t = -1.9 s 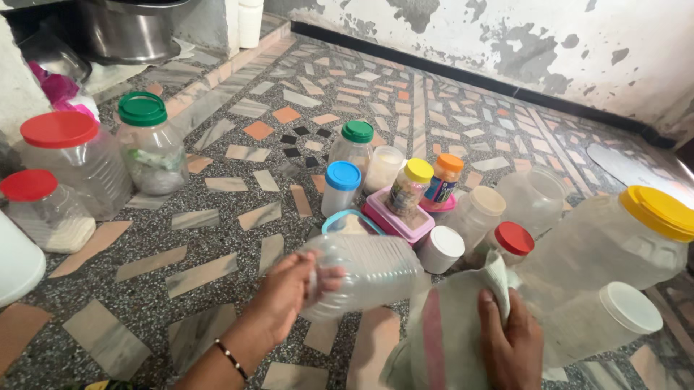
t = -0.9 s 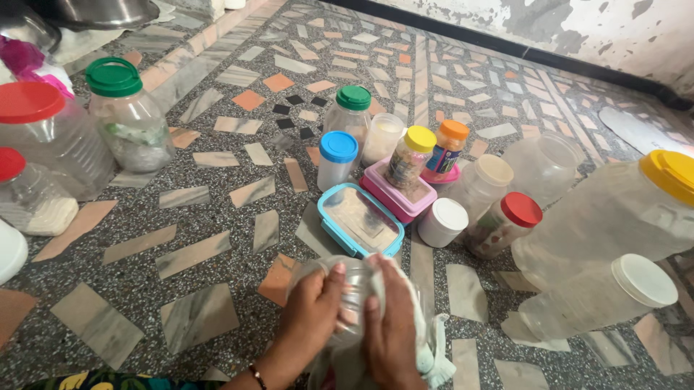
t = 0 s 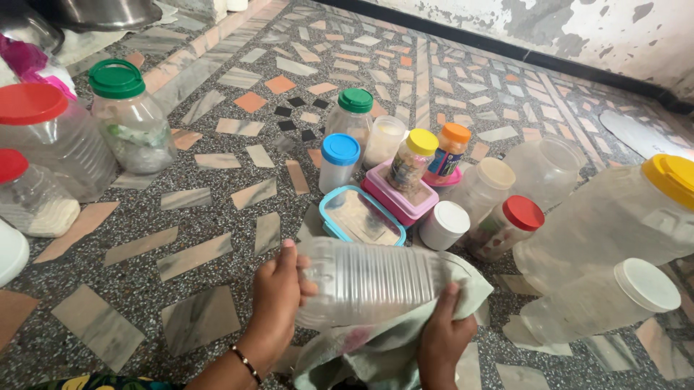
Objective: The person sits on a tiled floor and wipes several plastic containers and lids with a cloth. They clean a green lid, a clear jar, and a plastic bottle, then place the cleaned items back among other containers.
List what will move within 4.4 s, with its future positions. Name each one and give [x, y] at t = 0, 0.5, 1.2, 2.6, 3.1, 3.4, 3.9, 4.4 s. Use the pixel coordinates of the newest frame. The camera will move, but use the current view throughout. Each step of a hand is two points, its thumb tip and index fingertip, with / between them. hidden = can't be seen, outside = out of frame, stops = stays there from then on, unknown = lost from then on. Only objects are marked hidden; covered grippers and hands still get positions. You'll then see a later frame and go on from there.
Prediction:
clear ribbed plastic jar: [371, 285] [355, 299] [413, 278] [369, 249] [351, 252] [335, 251] [322, 251] [355, 243]
pale green cloth with pink stripe: [390, 341] [397, 348] [375, 356] [382, 354] [381, 353] [383, 353] [417, 347] [377, 360]
left hand: [287, 244]/[307, 265] [334, 256]/[336, 288] [307, 254]/[326, 281] [305, 279]/[344, 291] [354, 310]/[326, 250] [347, 293]/[329, 259] [327, 252]/[330, 261] [355, 291]/[308, 229]
right hand: [451, 282]/[436, 287] [425, 278]/[412, 278] [428, 301]/[401, 282] [401, 286]/[366, 283] [438, 283]/[413, 282] [428, 288]/[398, 289] [390, 307]/[404, 292] [419, 285]/[392, 282]

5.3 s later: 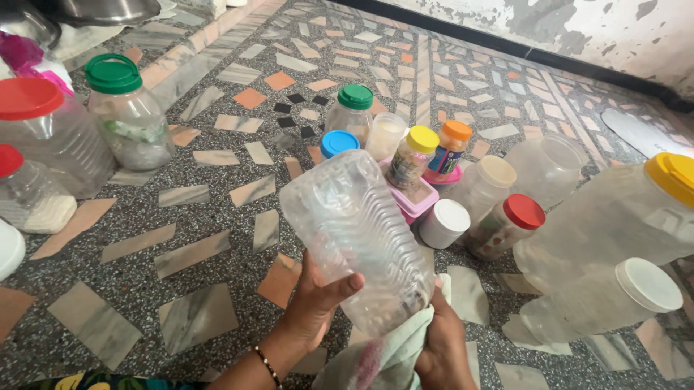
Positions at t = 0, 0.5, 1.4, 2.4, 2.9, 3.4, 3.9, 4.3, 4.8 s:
clear ribbed plastic jar: [358, 241] [326, 252] [334, 251] [280, 213] [151, 154] [117, 149] [112, 154] [115, 160] [115, 160]
pale green cloth with pink stripe: [385, 355] [414, 347] [402, 342] [409, 288] [411, 286] [414, 297] [415, 306] [376, 323] [383, 326]
left hand: [358, 279]/[333, 231] [324, 250]/[325, 263] [335, 268]/[327, 256] [250, 192]/[296, 205] [106, 147]/[165, 147] [63, 145]/[150, 187] [78, 169]/[131, 196] [190, 166]/[207, 180] [319, 236]/[317, 243]
right hand: [431, 279]/[402, 274] [388, 306]/[403, 293] [410, 297]/[416, 290] [405, 300]/[415, 276] [399, 283]/[421, 266] [397, 305]/[416, 285] [383, 327]/[396, 300] [395, 296]/[415, 274] [393, 301]/[418, 288]

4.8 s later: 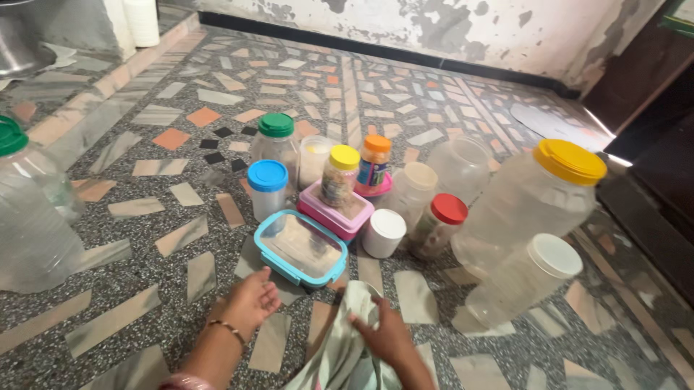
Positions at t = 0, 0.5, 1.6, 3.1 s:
pale green cloth with pink stripe: [345, 347] [394, 342] [345, 332] [364, 349]
blue-rimmed rectangular food box: [300, 247] [300, 247] [268, 335] [270, 328]
left hand: [268, 268]/[268, 275] [295, 264]/[274, 270] [292, 362]/[278, 299] [301, 361]/[276, 295]
right hand: [350, 319]/[373, 300] [413, 326]/[410, 307] [292, 347]/[290, 311] [309, 356]/[286, 336]

